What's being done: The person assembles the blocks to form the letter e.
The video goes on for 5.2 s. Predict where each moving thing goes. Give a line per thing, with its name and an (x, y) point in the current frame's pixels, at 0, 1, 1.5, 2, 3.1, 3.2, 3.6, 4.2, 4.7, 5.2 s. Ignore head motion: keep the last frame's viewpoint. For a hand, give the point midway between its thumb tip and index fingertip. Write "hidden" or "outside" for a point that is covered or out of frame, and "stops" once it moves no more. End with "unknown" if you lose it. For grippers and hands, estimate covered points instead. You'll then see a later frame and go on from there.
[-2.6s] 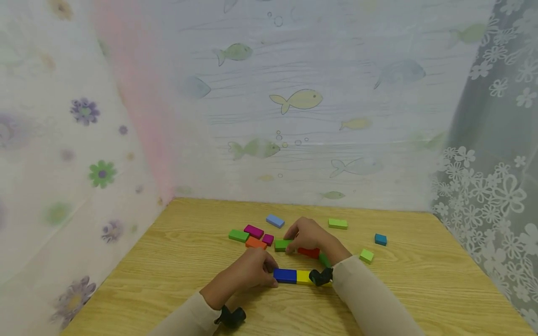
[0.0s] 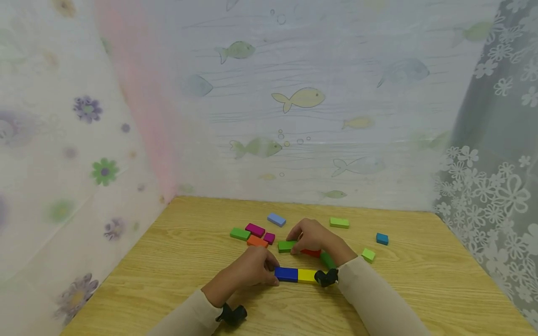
lime green rectangular block: (340, 222) (340, 222) (340, 222) (340, 222) (340, 223) (339, 223) (327, 219) (301, 225) (282, 235) (271, 247)
right hand: (286, 246) (291, 236) (309, 219) (331, 219) (340, 223) (339, 222) (327, 221) (302, 225) (283, 235) (272, 246)

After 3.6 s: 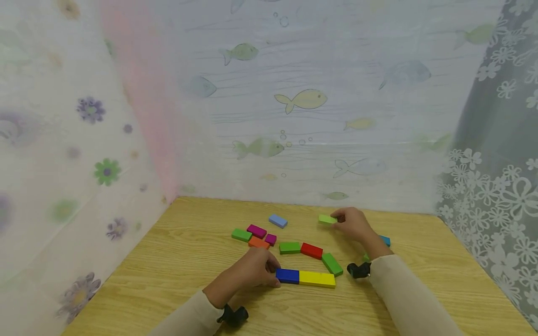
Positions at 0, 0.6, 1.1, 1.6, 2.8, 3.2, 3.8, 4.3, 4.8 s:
lime green rectangular block: (328, 219) (302, 226) (283, 234) (272, 247) (272, 252) stops
left hand: (279, 278) (279, 277) (278, 277) (277, 279) (277, 278) (277, 279) (263, 264) stops
right hand: (328, 221) (303, 225) (284, 235) (273, 246) (271, 253) (274, 248) (286, 246) stops

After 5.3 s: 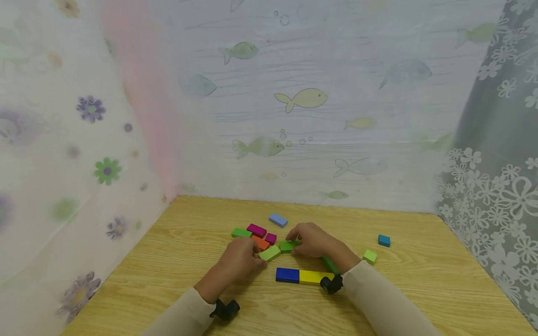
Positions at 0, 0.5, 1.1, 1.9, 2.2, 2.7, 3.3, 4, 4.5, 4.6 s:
orange rectangular block: (261, 243) (261, 243) (261, 244) (261, 243) (261, 243) (257, 245) (250, 242) (250, 256) (254, 269) (254, 269)
left hand: (261, 264) (255, 247) (255, 243) (256, 245) (256, 245) (254, 246) (246, 249) (243, 265) (249, 275) (249, 276)
right hand: (286, 246) (300, 238) (321, 246) (326, 254) stops

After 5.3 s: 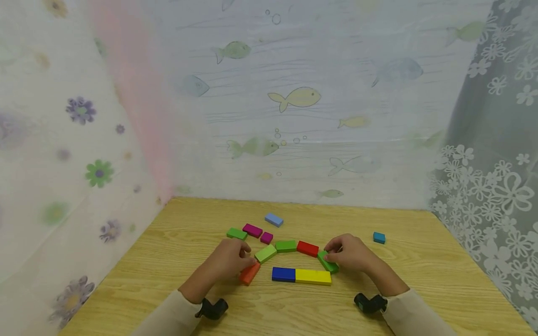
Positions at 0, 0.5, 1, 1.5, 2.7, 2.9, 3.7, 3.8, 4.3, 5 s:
left hand: (252, 258) (255, 260) (254, 262) (255, 264) (257, 243) (260, 240) stops

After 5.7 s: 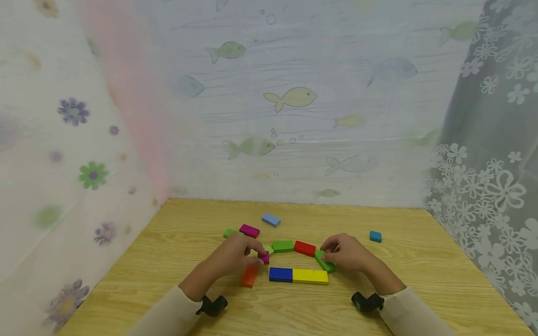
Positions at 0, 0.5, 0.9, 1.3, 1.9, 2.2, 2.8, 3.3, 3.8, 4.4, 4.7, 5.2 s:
small magenta square block: (264, 257) (265, 267) (266, 271) stops
left hand: (263, 261) (263, 271) (261, 275) (261, 278) (261, 277) (261, 276) (263, 275) (263, 275) (254, 260) (242, 241) (238, 237) (237, 238)

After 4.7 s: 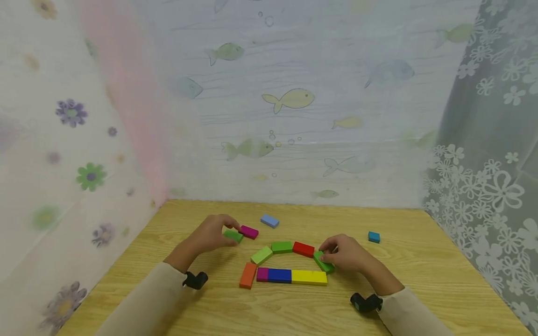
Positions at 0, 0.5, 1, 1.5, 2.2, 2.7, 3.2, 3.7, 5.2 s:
green rectangular block: (233, 235) (233, 236) (233, 236) (234, 238) (228, 238) (225, 256) (222, 288) (233, 306) (246, 299)
left hand: (237, 237) (236, 238) (235, 241) (233, 240) (228, 243) (225, 258) (225, 286) (236, 299) (240, 286)

